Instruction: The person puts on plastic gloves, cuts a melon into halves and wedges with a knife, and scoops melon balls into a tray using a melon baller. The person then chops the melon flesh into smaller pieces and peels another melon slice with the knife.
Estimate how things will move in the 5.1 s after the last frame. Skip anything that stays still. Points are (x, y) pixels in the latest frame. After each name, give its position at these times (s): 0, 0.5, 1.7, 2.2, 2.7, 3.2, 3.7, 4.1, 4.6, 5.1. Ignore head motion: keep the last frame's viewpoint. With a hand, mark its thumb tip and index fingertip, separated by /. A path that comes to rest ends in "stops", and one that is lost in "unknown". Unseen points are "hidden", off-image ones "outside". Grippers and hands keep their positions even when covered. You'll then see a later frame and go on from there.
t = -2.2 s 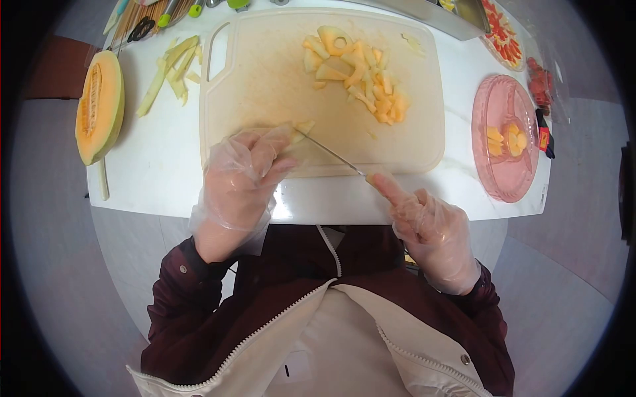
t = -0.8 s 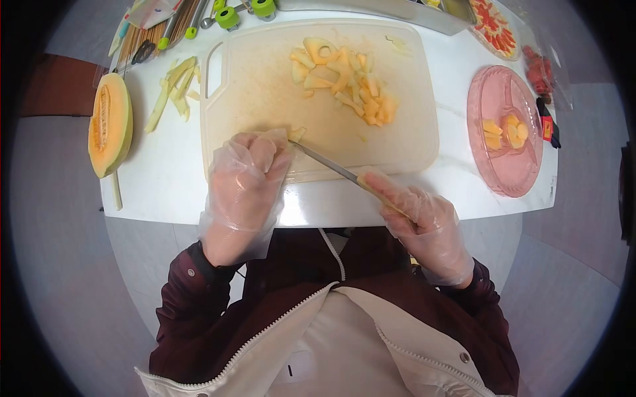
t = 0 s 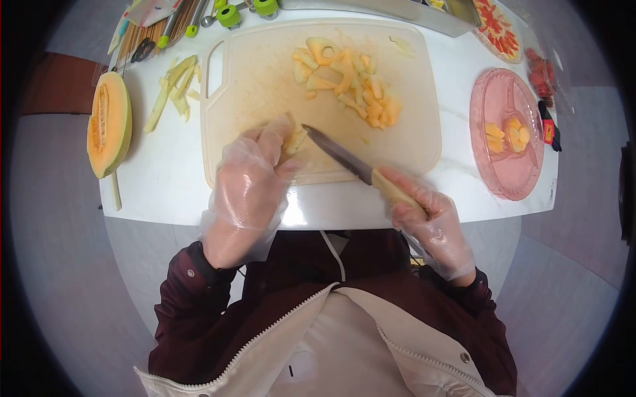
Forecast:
knife with pale wooden handle: (368, 174) (351, 181) (403, 168) (394, 163) (394, 159) (398, 159) (397, 156) (400, 147) (365, 171) (341, 172)
orange melon wedge: hidden hidden hidden (329, 84) (329, 84) (329, 84) (326, 81) (330, 78) (277, 144) (274, 145)
left hand: (291, 165)/(282, 126) (291, 150)/(290, 129) outside (278, 101)/(284, 90) (287, 133)/(294, 125) outside (310, 90)/(311, 66) (314, 89)/(306, 74) (274, 164)/(257, 147) (270, 166)/(260, 142)
right hand: (395, 205)/(383, 174) (381, 220)/(366, 177) (423, 208)/(415, 164) (415, 201)/(407, 159) (415, 199)/(408, 157) (417, 198)/(415, 154) (416, 197)/(414, 153) (417, 194)/(416, 152) (403, 212)/(390, 173) (387, 216)/(360, 174)

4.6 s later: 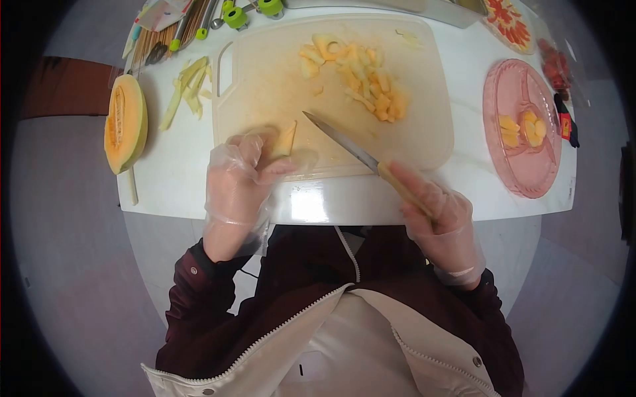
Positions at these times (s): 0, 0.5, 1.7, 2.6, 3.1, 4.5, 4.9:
knife with pale wooden handle: (373, 165) (348, 166) (352, 173) (348, 175) (346, 172) (345, 178) (351, 174)
orange melon wedge: (285, 139) (281, 140) (283, 142) (282, 140) (283, 137) (286, 154) (281, 155)
left hand: (282, 159)/(266, 142) (278, 160)/(268, 137) (276, 156)/(267, 148) (277, 160)/(268, 151) (278, 156)/(270, 145) (281, 170)/(276, 165) (281, 170)/(269, 166)
right hand: (413, 208)/(397, 165) (395, 211)/(365, 167) (397, 211)/(385, 202) (388, 209)/(370, 173) (390, 213)/(362, 172) (391, 218)/(362, 184) (384, 209)/(370, 171)

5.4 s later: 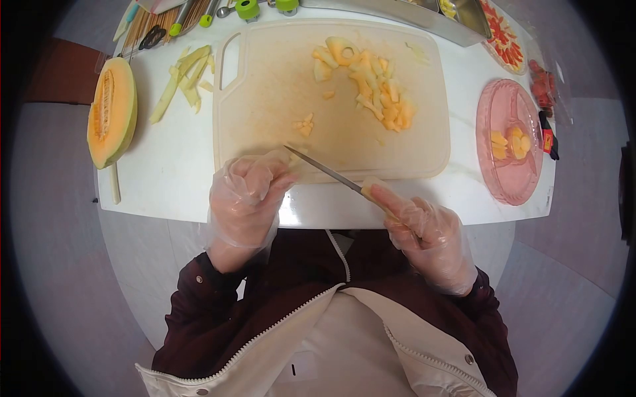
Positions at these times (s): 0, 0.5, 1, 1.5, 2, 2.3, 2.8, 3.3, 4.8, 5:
knife with pale wooden handle: (356, 188) (356, 188) (380, 184) (397, 155) (398, 164) (396, 166) (407, 164) (421, 163) (409, 161) (413, 161)
orange melon wedge: (292, 161) (294, 160) (301, 150) (303, 141) (312, 138) (313, 136) (289, 102) hidden hidden hidden
left hand: (289, 175)/(278, 173) (290, 172)/(281, 171) (291, 167)/(303, 141) (298, 159)/(305, 108) (307, 145)/(312, 118) (310, 139)/(313, 122) (286, 107)/(287, 102) outside (313, 93)/(312, 88) (334, 96)/(329, 90)
right hand: (393, 222)/(376, 188) (391, 221)/(371, 188) (422, 216)/(406, 185) (423, 197)/(413, 159) (425, 203)/(415, 164) (422, 202)/(408, 166) (431, 203)/(418, 167) (437, 200)/(433, 161) (431, 200)/(422, 162) (433, 201)/(426, 162)

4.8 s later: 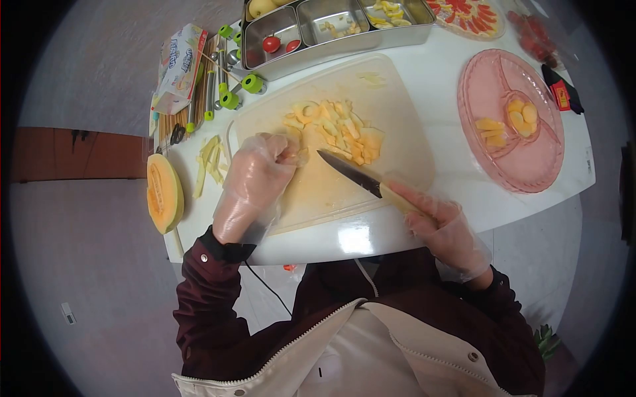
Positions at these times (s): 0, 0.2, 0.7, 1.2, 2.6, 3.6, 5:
knife with pale wooden handle: (379, 189) (379, 188) (381, 191) (385, 192) (377, 191) (372, 199) (341, 199)
melon piece with round hole: (307, 111) (307, 111) (307, 111) (307, 111) (303, 113) (288, 187) (300, 190)
left hand: (287, 157)/(286, 152) (302, 154)/(297, 151) (288, 93)/(287, 95) (309, 20)/(307, 14) (301, 113)/(294, 96) (289, 204)/(271, 185) (289, 215)/(279, 202)
right hand: (411, 220)/(394, 186) (411, 220)/(396, 185) (412, 223)/(394, 187) (414, 223)/(399, 185) (408, 226)/(392, 185) (404, 235)/(388, 196) (374, 225)/(347, 199)

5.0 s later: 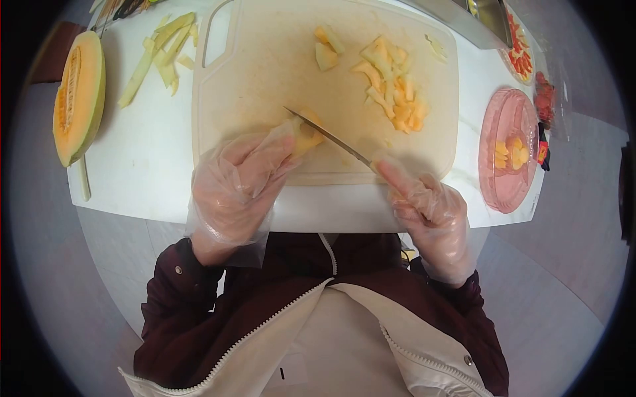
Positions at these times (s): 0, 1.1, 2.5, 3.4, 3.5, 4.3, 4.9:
knife with pale wooden handle: (367, 163) (385, 173) (385, 159) (387, 157) (383, 165) (372, 183) (374, 185)
melon piece with round hole: (306, 131) (308, 135) (313, 137) (313, 142) (313, 142) (317, 153) (319, 154)
left hand: (284, 164)/(286, 144) (284, 164)/(283, 153) (294, 162)/(305, 130) (298, 159)/(301, 133) (297, 159)/(297, 144) (292, 172)/(301, 165) (296, 175)/(299, 168)
right hand: (399, 206)/(384, 168) (415, 216)/(407, 179) (409, 200)/(407, 161) (408, 208)/(405, 163) (407, 215)/(406, 170) (405, 228)/(391, 187) (405, 224)/(394, 191)

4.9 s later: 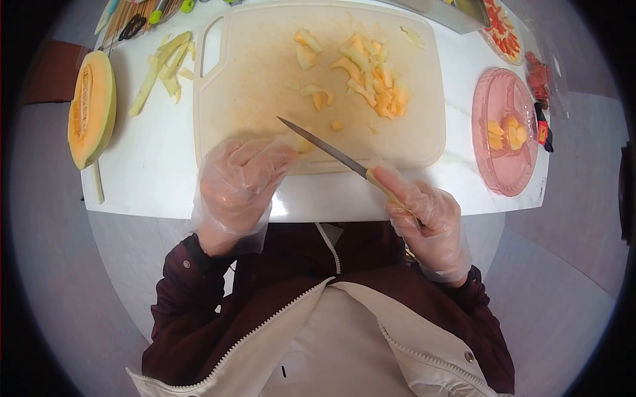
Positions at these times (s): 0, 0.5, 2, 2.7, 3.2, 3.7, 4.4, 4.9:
knife with pale wooden handle: (359, 169) (377, 183) (361, 176) (348, 172) (367, 171) (405, 160) (381, 177) (365, 169)
melon piece with round hole: (302, 142) (300, 142) (303, 142) (306, 141) (306, 141) (320, 143) (278, 131) (282, 138)
left hand: (286, 165)/(285, 156) (287, 167)/(286, 155) (288, 166)/(287, 156) (286, 169)/(299, 153) (289, 166)/(295, 155) (301, 162)/(324, 127) (271, 146)/(261, 107) (275, 158)/(267, 134)
right hand: (395, 205)/(378, 172) (411, 222)/(390, 180) (404, 217)/(377, 176) (386, 211)/(361, 175) (399, 208)/(387, 173) (424, 199)/(424, 162) (407, 211)/(398, 175) (398, 210)/(385, 170)

